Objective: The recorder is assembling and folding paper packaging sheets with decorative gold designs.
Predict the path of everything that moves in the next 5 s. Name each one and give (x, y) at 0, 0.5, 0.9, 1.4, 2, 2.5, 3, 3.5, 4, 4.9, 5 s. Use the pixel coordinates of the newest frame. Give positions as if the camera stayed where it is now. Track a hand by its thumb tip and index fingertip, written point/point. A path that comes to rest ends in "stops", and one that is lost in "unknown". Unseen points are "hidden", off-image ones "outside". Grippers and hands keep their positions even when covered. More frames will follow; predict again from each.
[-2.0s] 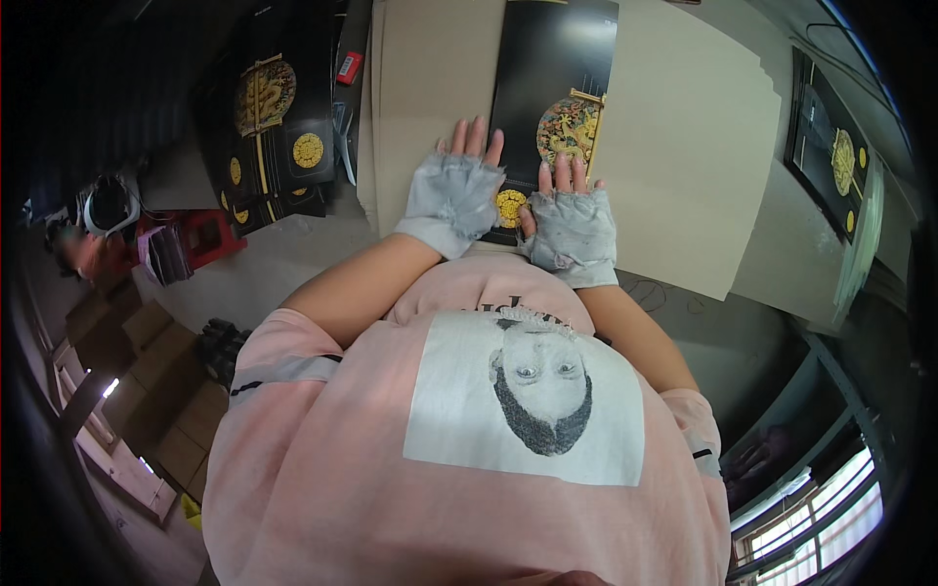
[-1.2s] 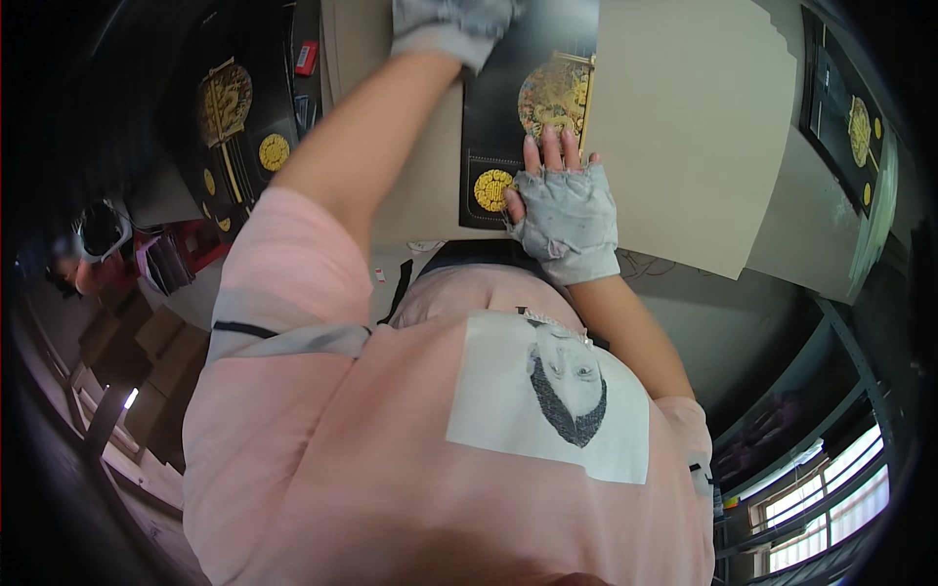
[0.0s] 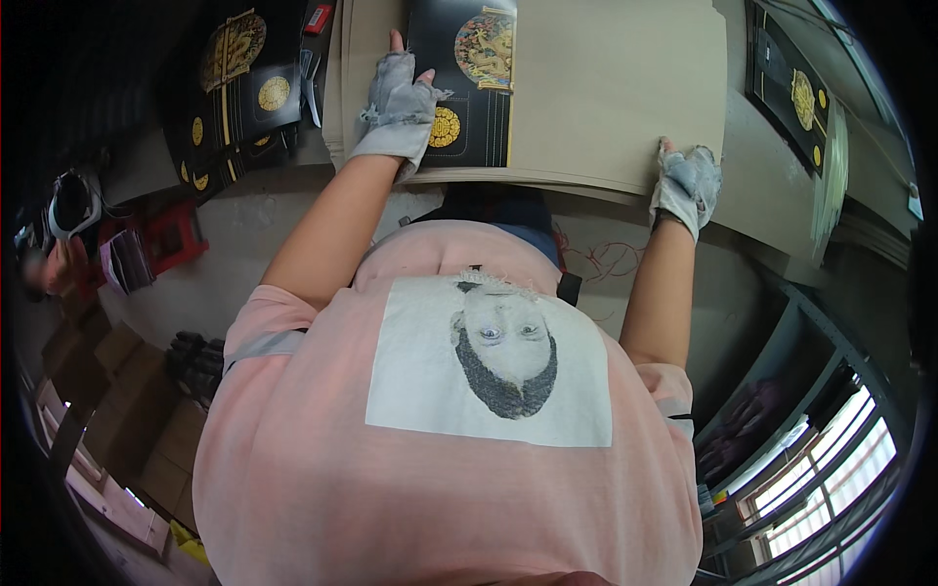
black and gold packaging sheet: (528, 62) (531, 62) (526, 65) (525, 64) (516, 65) (512, 60) stops
left hand: (428, 71)/(391, 27) (431, 78)/(399, 30) (420, 80)/(386, 34) (432, 95)/(442, 49) (444, 101)/(451, 61) unknown
right hand: (661, 141)/(697, 157) (679, 140)/(705, 154) (677, 138)/(701, 150) (668, 136)/(695, 111) (554, 107)/(569, 50) (516, 99)/(544, 48) (511, 105)/(537, 52) (510, 106)/(533, 52) (509, 106)/(534, 53) (511, 99)/(534, 47) (518, 103)/(538, 53)

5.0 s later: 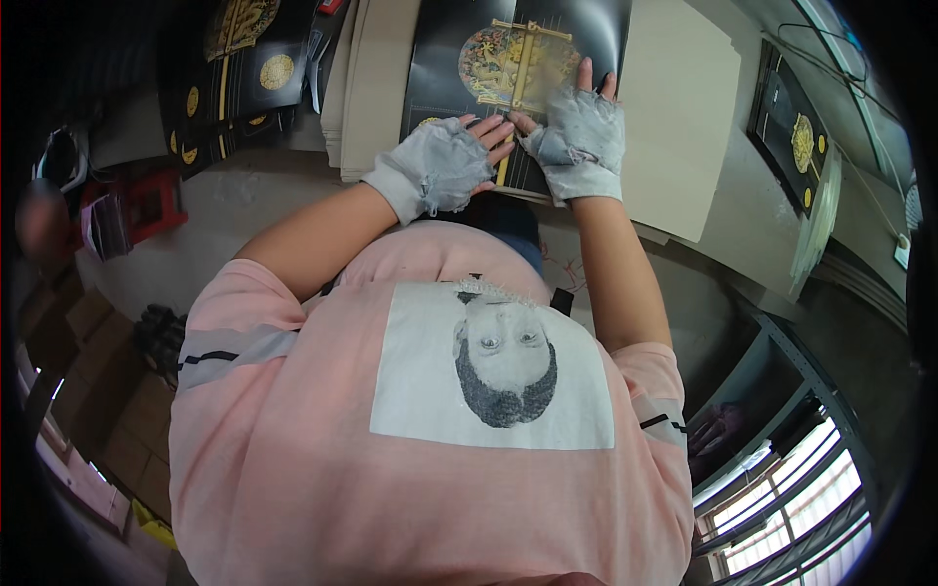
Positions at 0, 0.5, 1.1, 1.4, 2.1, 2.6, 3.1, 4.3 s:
left hand: (486, 184)/(504, 142) (484, 195)/(505, 157) (482, 207)/(496, 173) (481, 199)/(496, 163) (478, 188)/(499, 150) (485, 192)/(503, 154) (488, 196)/(502, 164) (477, 204)/(492, 169)
right hand: (522, 115)/(550, 68) (551, 142)/(554, 94) outside outside (521, 222)/(548, 173) (529, 174)/(548, 128) (537, 83)/(556, 35) outside

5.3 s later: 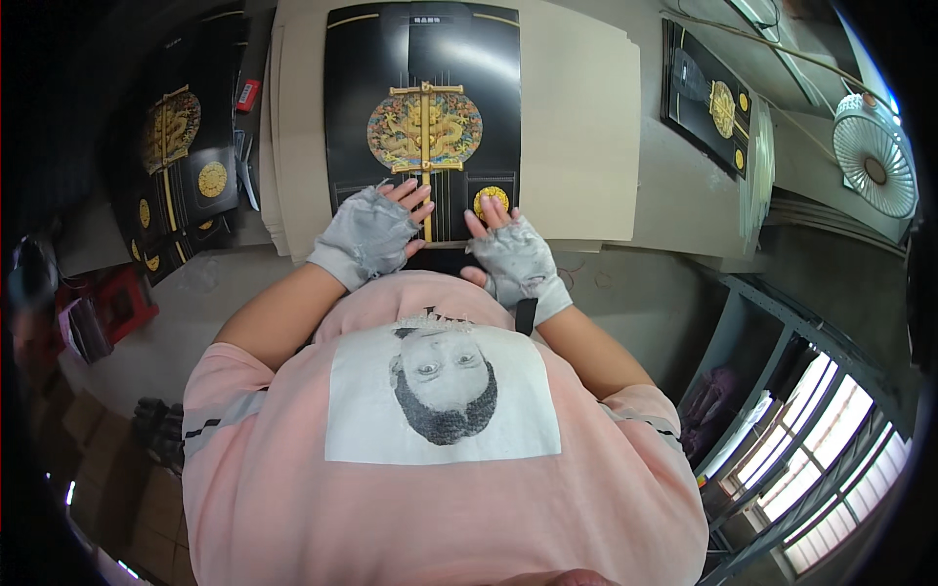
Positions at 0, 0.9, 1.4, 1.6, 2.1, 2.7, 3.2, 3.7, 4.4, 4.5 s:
black and gold packaging sheet: (425, 117) (420, 120) (422, 126) (426, 127) (426, 127) (380, 108) (170, 139) stops
black and gold packaging sheet: hidden hidden hidden hidden hidden (417, 124) (417, 124) (417, 124) (464, 114) (452, 112)
left hand: (415, 245)/(422, 207) (420, 258)/(426, 222) (420, 248)/(429, 205) (412, 248)/(421, 190) (374, 253)/(359, 182) (298, 186)/(284, 160) (125, 223)/(113, 218) (310, 173)/(292, 132) (302, 138)/(292, 133) (258, 134)/(263, 126)
right hand: (462, 272)/(466, 218) outside (474, 187)/(484, 132) (487, 239)/(504, 189) (472, 214)/(518, 168) (491, 189)/(527, 159) (478, 194)/(507, 158) (478, 195)/(507, 161) (595, 191)/(626, 193) (602, 176)/(635, 178)

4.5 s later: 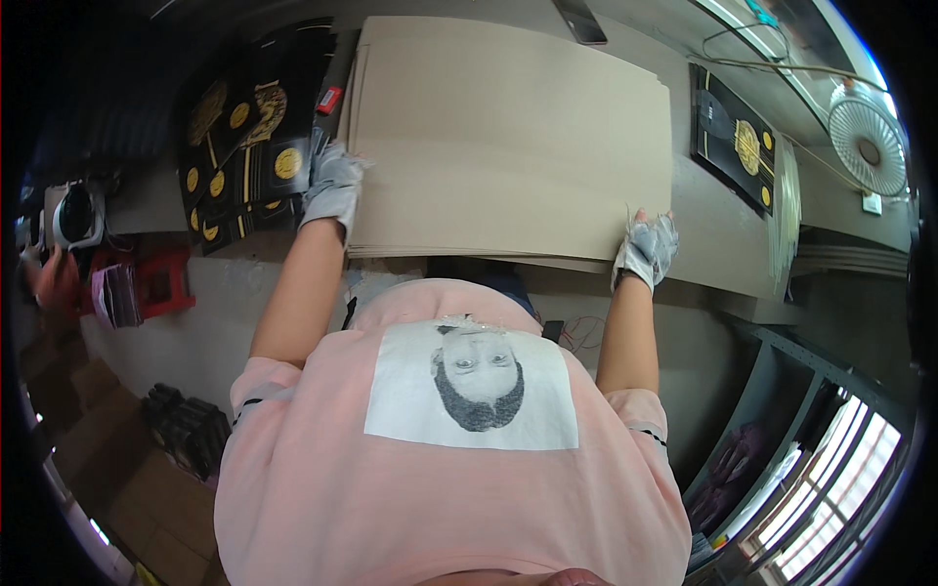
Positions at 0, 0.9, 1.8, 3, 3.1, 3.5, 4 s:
black and gold packaging sheet: (513, 141) (526, 142) (524, 142) (527, 159) stops
left hand: (337, 141)/(341, 136) (335, 128)/(336, 132) (395, 143)/(375, 108) (493, 194)/(495, 146) (487, 220)/(494, 168) (486, 244)/(494, 185) (484, 241)/(493, 183)
right hand: (640, 211)/(670, 216) (640, 213)/(671, 227) (635, 206)/(662, 209) (506, 184)/(517, 192) (507, 189)/(521, 199) (503, 187)/(513, 198) (502, 187)/(510, 199)

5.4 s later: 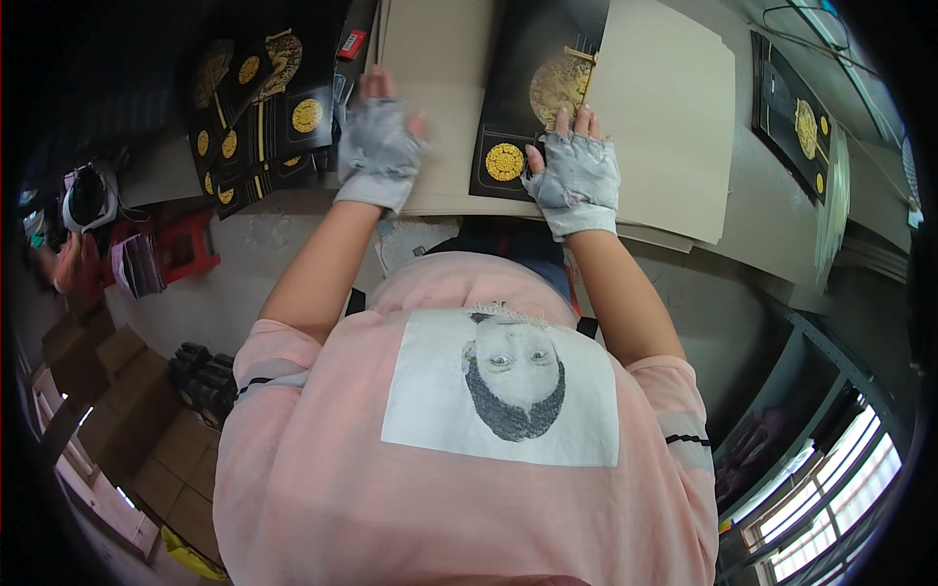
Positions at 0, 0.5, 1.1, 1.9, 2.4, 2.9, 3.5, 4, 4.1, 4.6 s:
black and gold packaging sheet: (594, 100) (595, 97) (583, 107) (588, 95) (583, 100) (553, 87) (550, 86) (551, 98) stops
left hand: (422, 114)/(387, 69) (505, 140)/(490, 84) outside (502, 126)/(488, 78) (498, 63)/(450, 45) (450, 82)/(429, 35) (467, 75)/(443, 41) (513, 194)/(523, 140) (512, 199)/(524, 147) (503, 188)/(514, 141)

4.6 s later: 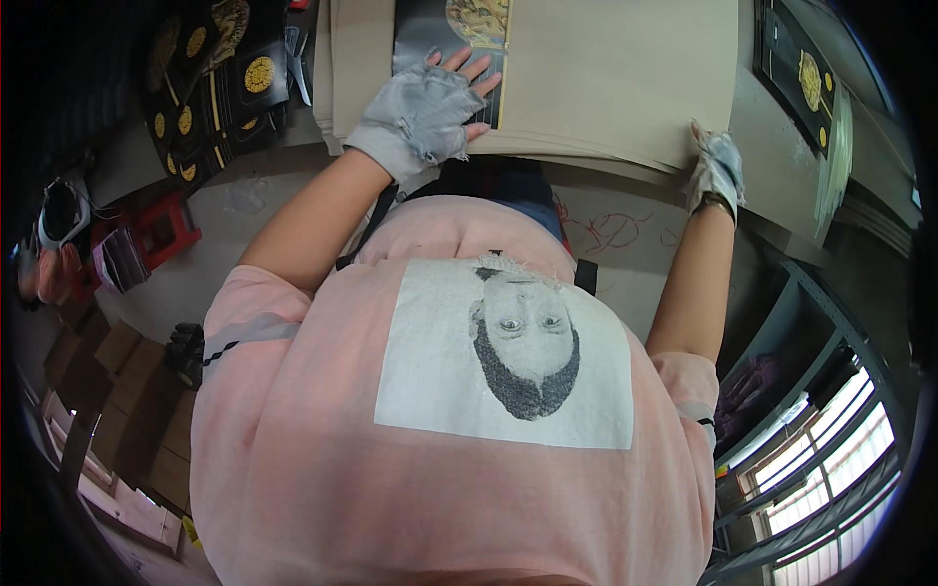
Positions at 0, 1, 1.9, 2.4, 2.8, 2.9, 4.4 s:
black and gold packaging sheet: (523, 32) (523, 23) (511, 21) (507, 17) stops
right hand: (684, 117)/(708, 131) (733, 49)/(693, 28) (529, 38)/outside (514, 50)/outside (521, 50)/outside (521, 49)/outside (519, 53)/outside

